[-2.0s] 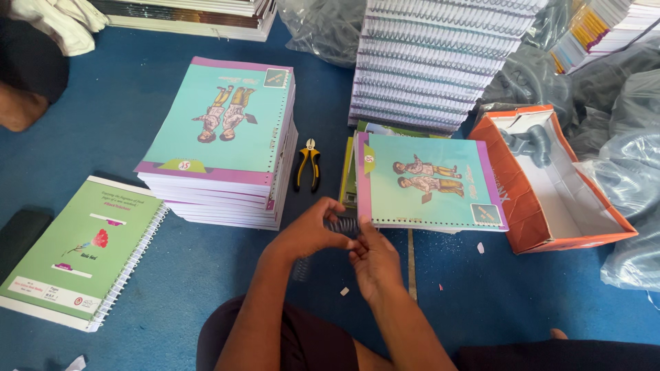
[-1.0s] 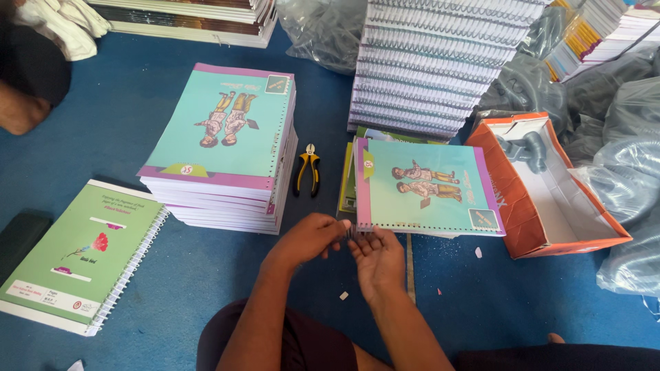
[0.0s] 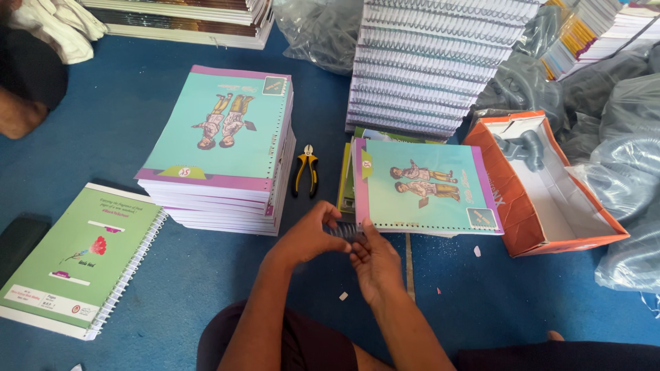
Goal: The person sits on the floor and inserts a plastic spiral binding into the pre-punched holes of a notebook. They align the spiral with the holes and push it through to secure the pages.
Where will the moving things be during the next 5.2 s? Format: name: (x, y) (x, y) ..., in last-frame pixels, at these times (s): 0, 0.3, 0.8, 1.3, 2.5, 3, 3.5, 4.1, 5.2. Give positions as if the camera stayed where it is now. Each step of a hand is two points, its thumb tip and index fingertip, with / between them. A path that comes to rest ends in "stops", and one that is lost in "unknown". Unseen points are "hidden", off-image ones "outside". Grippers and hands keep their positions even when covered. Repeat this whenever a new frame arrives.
left hand: (352, 246)/(342, 215) (348, 232)/(339, 222) (351, 251)/(345, 228) (351, 243)/(345, 228) (351, 242)/(340, 217) (353, 249)/(347, 223) (354, 239)/(350, 226) (355, 229)/(352, 234) (352, 250)/(347, 212)
right hand: (367, 221)/(362, 230) (368, 227)/(368, 231) (370, 222)/(360, 230) (379, 221)/(363, 237) (371, 225)/(369, 229) (371, 219)/(365, 228) (387, 217)/(366, 232) (372, 227)/(371, 218) (376, 219)/(367, 232)

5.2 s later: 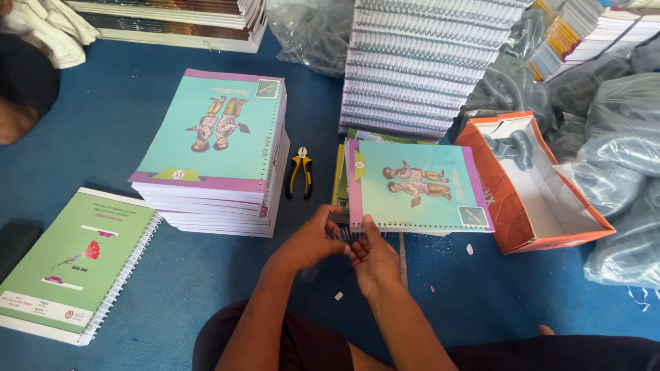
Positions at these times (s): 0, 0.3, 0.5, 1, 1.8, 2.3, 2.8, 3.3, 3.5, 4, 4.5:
plastic spiral binding coil: (341, 234) (334, 245) (338, 236) (340, 234) (334, 251) (341, 231) (345, 232) (352, 236) (351, 237) (343, 229) (345, 233)
left hand: (347, 249)/(341, 211) (350, 238)/(341, 218) (349, 259)/(345, 212) (355, 252)/(345, 215) (347, 227)/(334, 209) (354, 240)/(341, 215) (358, 238)/(349, 228) (355, 221)/(356, 229) (357, 218)/(357, 227) (356, 237)/(344, 205) (351, 226)/(337, 206)
right hand: (370, 218)/(362, 231) (385, 220)/(372, 223) (383, 216)/(366, 233) (383, 216)/(369, 229) (364, 225)/(369, 220) (369, 223)/(368, 227) (391, 219)/(373, 225) (392, 219)/(377, 230) (396, 216)/(372, 229) (385, 217)/(378, 222) (381, 221)/(380, 221)

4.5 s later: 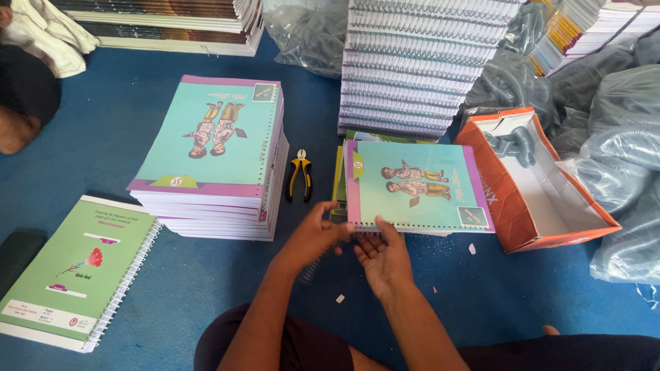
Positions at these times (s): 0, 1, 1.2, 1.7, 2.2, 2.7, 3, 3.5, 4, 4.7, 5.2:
left hand: (350, 229)/(336, 208) (355, 247)/(339, 209) (350, 237)/(338, 213) (346, 228)/(338, 213) (355, 243)/(339, 201) (351, 244)/(339, 204) (355, 237)/(337, 206) (355, 242)/(341, 204) (350, 231)/(340, 214) (354, 242)/(339, 201) (352, 237)/(339, 206)
right hand: (380, 222)/(379, 223) (392, 217)/(377, 227) (390, 219)/(375, 224) (390, 221)/(376, 225) (392, 219)/(379, 232) (381, 220)/(377, 227) (374, 226)/(378, 224) (390, 219)/(379, 225) (385, 219)/(380, 215) (374, 221)/(377, 222) (382, 220)/(379, 228)

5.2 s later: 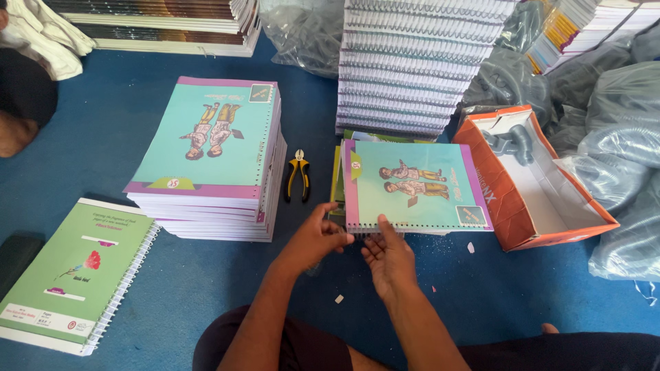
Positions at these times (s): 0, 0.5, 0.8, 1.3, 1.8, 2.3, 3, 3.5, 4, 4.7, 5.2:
left hand: (351, 236)/(338, 205) (349, 230)/(339, 209) (355, 251)/(340, 202) (351, 241)/(338, 206) (349, 227)/(341, 212) (350, 224)/(346, 213) (355, 246)/(335, 198) (357, 247)/(341, 210) (355, 248)/(342, 209) (348, 223)/(346, 215) (350, 222)/(345, 211)
right hand: (382, 219)/(379, 227) (407, 224)/(384, 228) (401, 221)/(384, 236) (408, 215)/(381, 225) (387, 222)/(381, 222) (382, 228)/(382, 219) (380, 217)/(378, 228) (405, 217)/(389, 233) (412, 212)/(390, 224) (387, 222)/(387, 215) (386, 227)/(388, 217)

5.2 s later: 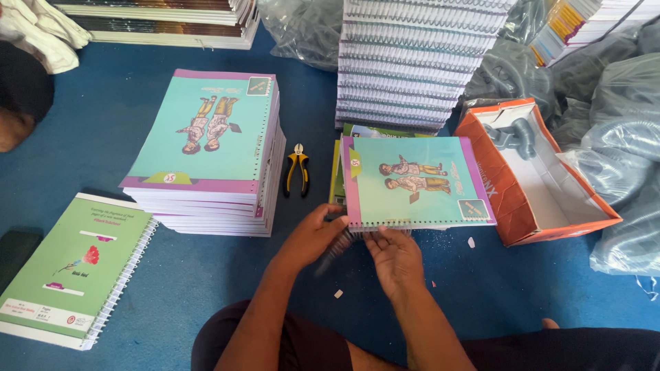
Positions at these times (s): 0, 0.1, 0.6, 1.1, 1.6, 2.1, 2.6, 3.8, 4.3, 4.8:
plastic spiral binding coil: (352, 234) (359, 231) (353, 232) (352, 230) (353, 229) (359, 228) (360, 229) (360, 223) (364, 224) (367, 226)
left hand: (348, 221)/(343, 210) (355, 233)/(341, 208) (344, 211)/(355, 228) (347, 214)/(350, 223) (347, 212)/(344, 212) (347, 217)/(340, 210) (326, 199)/(309, 187) (353, 207)/(349, 212) (357, 213)/(350, 221) (364, 214)/(355, 219)
right hand: (384, 226)/(386, 216) (385, 220)/(386, 219) (384, 222)/(384, 225) (376, 226)/(372, 217) (388, 217)/(383, 219) (413, 217)/(393, 221) (414, 218)/(396, 220) (407, 218)/(399, 216) (399, 221)/(394, 215) (393, 228)/(393, 220)

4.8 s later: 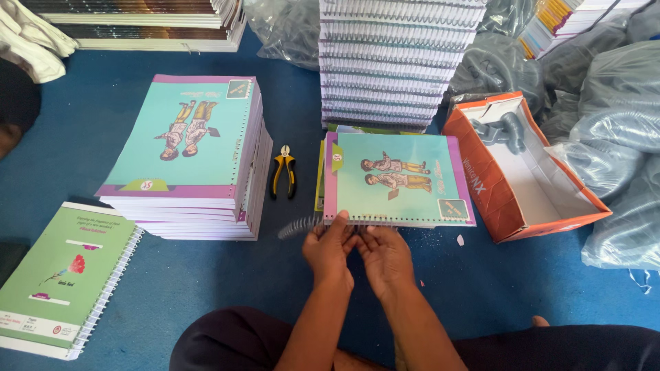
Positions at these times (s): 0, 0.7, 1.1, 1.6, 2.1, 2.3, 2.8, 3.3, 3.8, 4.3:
left hand: (344, 213)/(337, 218) (326, 213)/(332, 216) (333, 208)/(334, 216) (336, 211)/(336, 216) (339, 218)/(337, 217) (339, 212)/(337, 220) (334, 212)/(337, 216) (336, 218)/(335, 215) (337, 220)/(331, 215) (346, 218)/(334, 211)
right hand: (373, 226)/(374, 218) (396, 211)/(378, 226) (380, 218)/(380, 216) (378, 220)/(378, 224) (381, 216)/(374, 227) (400, 216)/(382, 218) (387, 218)/(383, 219) (398, 215)/(383, 216) (398, 211)/(385, 218) (388, 213)/(381, 224)

